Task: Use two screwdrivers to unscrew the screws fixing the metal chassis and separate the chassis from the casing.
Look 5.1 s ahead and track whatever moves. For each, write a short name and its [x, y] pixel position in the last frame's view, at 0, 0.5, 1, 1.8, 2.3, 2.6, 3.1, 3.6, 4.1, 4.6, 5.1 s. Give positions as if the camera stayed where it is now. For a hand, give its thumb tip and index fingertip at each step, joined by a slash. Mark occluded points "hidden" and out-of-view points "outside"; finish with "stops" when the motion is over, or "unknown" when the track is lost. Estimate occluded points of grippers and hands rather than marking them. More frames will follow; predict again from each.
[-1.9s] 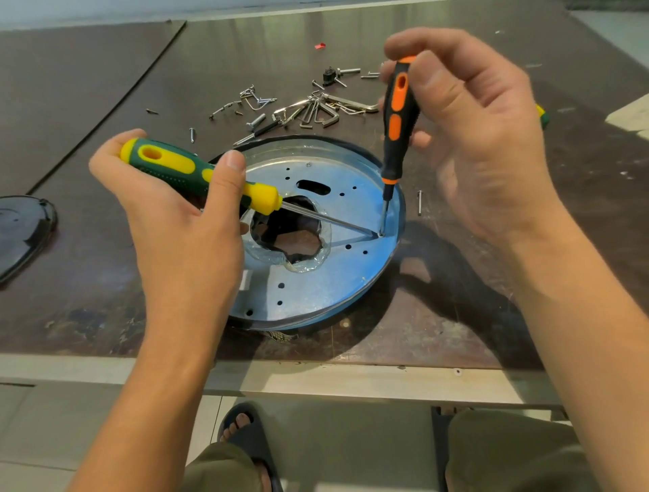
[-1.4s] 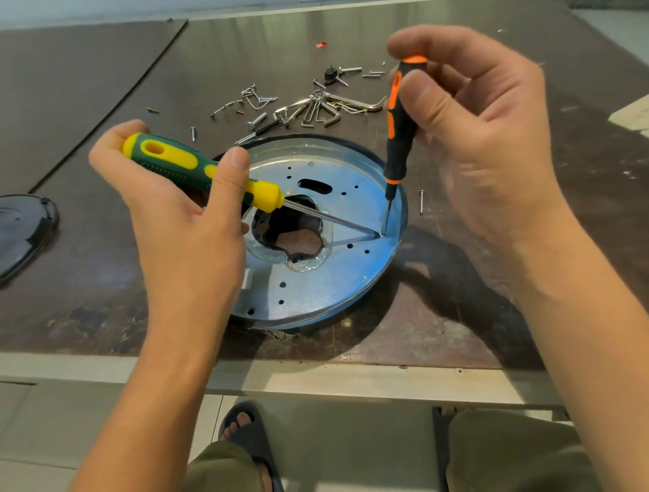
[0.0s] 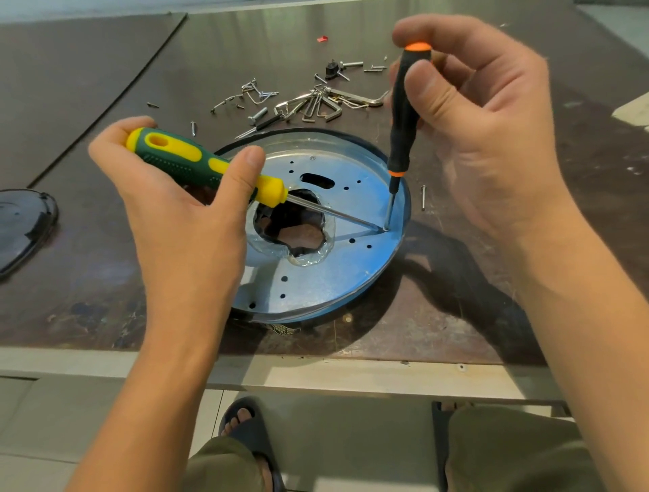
right hand: [397, 80]/[394, 41] [388, 85]/[394, 49] [399, 87]/[402, 32] [411, 86]/[405, 36] [403, 88]/[391, 50] [409, 80]/[398, 37] [390, 82]/[403, 39] [421, 72]/[413, 31] [416, 69]/[410, 48] [410, 77]/[414, 33] [420, 72]/[404, 38]

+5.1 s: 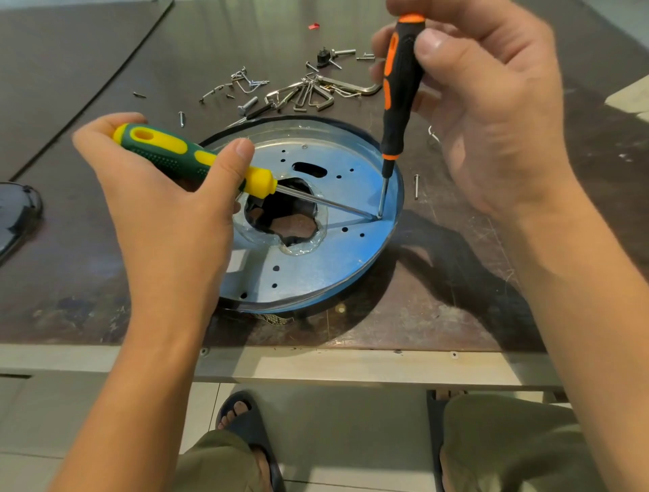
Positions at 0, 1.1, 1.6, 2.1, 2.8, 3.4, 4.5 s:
left hand: [238, 134]/[150, 122] [235, 134]/[152, 124] [228, 126]/[176, 138] [226, 132]/[179, 142] [226, 129]/[179, 143] [229, 126]/[176, 135] [229, 125]/[171, 132]
right hand: [410, 52]/[393, 16] [416, 48]/[391, 29] [387, 55]/[398, 27] [407, 51]/[401, 31] [391, 64]/[399, 37] [404, 49]/[407, 51] [420, 45]/[410, 46]

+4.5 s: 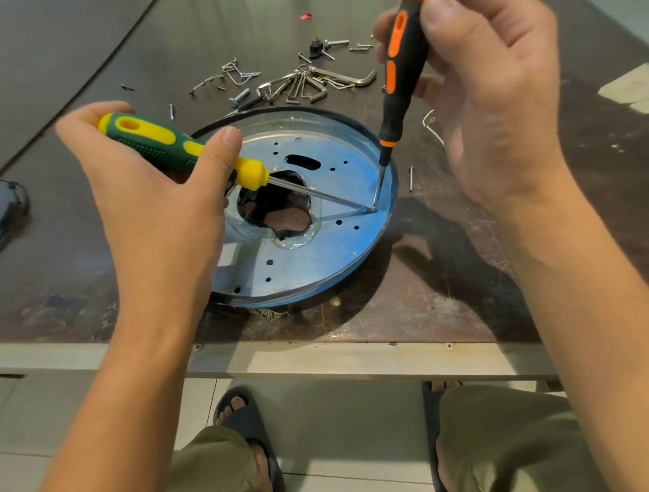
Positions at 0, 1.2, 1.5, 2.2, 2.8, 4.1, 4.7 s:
black and orange screwdriver: [402, 73] [399, 74] [392, 73] [393, 74] [421, 43] [362, 181] [426, 102]
long silver screw: [375, 208] [375, 208] [375, 208] [375, 208] [375, 208] hidden [376, 154]
left hand: [218, 114]/[159, 123] [228, 127]/[138, 112] [229, 126]/[140, 112] [229, 124]/[141, 110] [229, 125]/[139, 110] [230, 122]/[141, 109] [220, 117]/[144, 104]
right hand: [413, 31]/[403, 32] [373, 59]/[391, 6] [389, 48]/[389, 6] [373, 47]/[383, 3] [399, 35]/[407, 7] [358, 214]/[378, 162] [398, 138]/[404, 148]

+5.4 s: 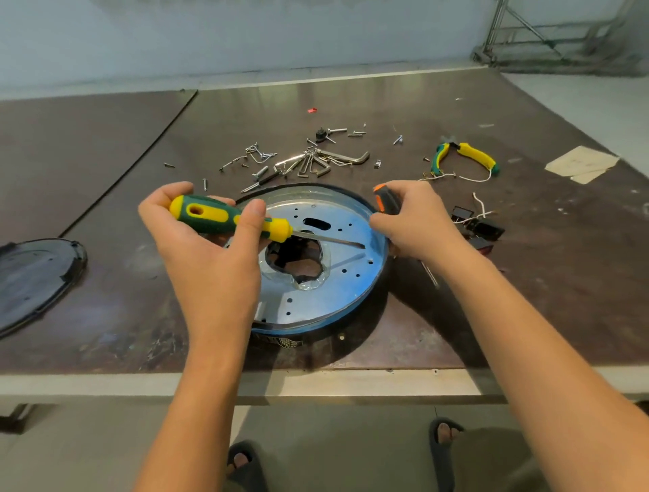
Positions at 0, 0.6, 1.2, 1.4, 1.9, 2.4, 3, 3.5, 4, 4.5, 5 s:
black and orange screwdriver: [388, 201] [381, 210] [420, 159] [432, 143] [383, 171] [384, 173] [391, 170] [385, 173] [375, 172] [371, 175] [367, 174]
round metal chassis in black casing: [301, 260] [297, 259] [289, 273] stops
left hand: [256, 199]/[194, 187] [253, 203]/[193, 186] [257, 201]/[196, 183] [265, 199]/[195, 183] [272, 201]/[207, 185] [270, 213]/[212, 189] [270, 207]/[212, 187] [272, 203]/[236, 208] [276, 200]/[251, 201] [270, 202]/[233, 209] [271, 204]/[235, 211]
right hand: [369, 217]/[371, 206] [367, 220]/[372, 215] [376, 157]/[390, 175] [428, 97]/[426, 111] [368, 152]/[365, 142] [375, 156]/[362, 143] [384, 154]/[370, 138] [377, 158]/[360, 142] [365, 161]/[364, 122] [361, 164]/[364, 129] [355, 161]/[362, 115]

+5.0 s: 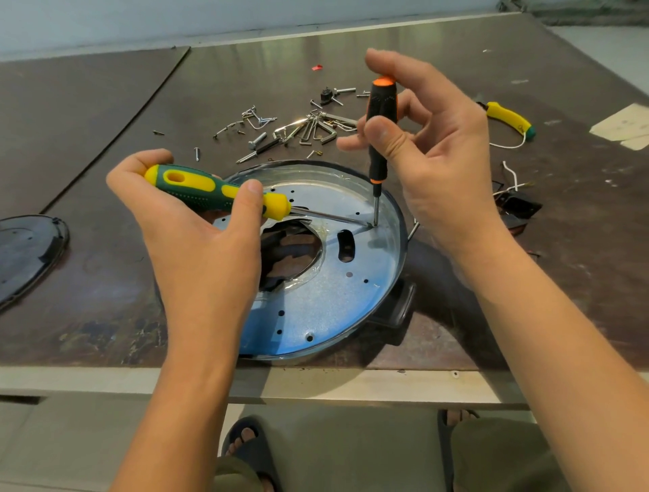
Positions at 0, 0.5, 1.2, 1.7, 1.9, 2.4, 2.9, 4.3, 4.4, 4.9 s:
green and yellow screwdriver: [218, 192] [218, 192] [218, 192] [219, 192] [236, 191] [220, 191] [222, 188] stops
black and orange screwdriver: [380, 135] [388, 131] [388, 129] [394, 126] [397, 124] [406, 125] [393, 128] [403, 127] stops
left hand: [259, 174]/[210, 183] [257, 175]/[215, 196] [264, 179]/[213, 181] [261, 174]/[217, 199] [273, 175]/[219, 177] [267, 177]/[231, 214] [279, 167]/[269, 158] [262, 169]/[228, 210] [265, 169]/[230, 210] [266, 166]/[218, 190]
right hand: [365, 118]/[376, 55] [378, 120]/[382, 68] [369, 114]/[391, 75] [388, 110]/[393, 67] [406, 103]/[402, 73] [409, 105]/[406, 71] [378, 117]/[384, 73] [394, 96]/[398, 68] [403, 104]/[401, 68] [405, 101]/[404, 71]

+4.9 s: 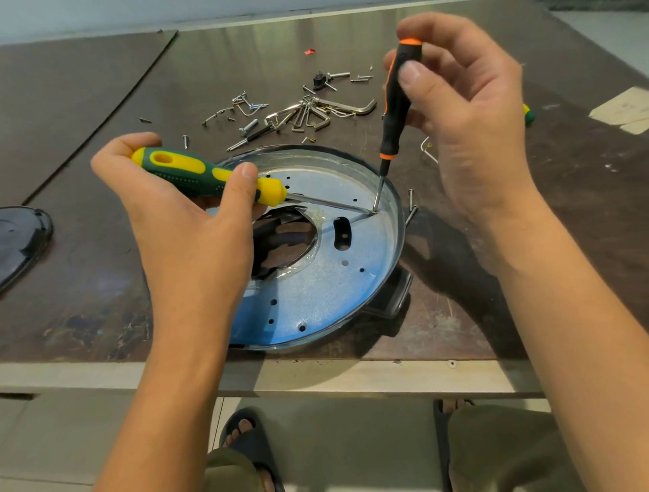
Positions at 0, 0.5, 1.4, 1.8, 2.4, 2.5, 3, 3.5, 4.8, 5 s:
left hand: [253, 148]/[201, 174] [255, 160]/[220, 195] [250, 164]/[172, 138] [254, 153]/[217, 193] [253, 160]/[216, 184] [246, 162]/[171, 142] [258, 154]/[207, 166] [250, 154]/[206, 185] [253, 154]/[205, 173] [254, 156]/[205, 177]
right hand: [400, 78]/[399, 45] [394, 76]/[401, 43] [395, 68]/[398, 41] [391, 72]/[401, 40] [400, 66]/[403, 46] [402, 76]/[403, 43] [420, 71]/[402, 45] [390, 67]/[404, 47] [421, 61]/[413, 44] [415, 68]/[413, 40]

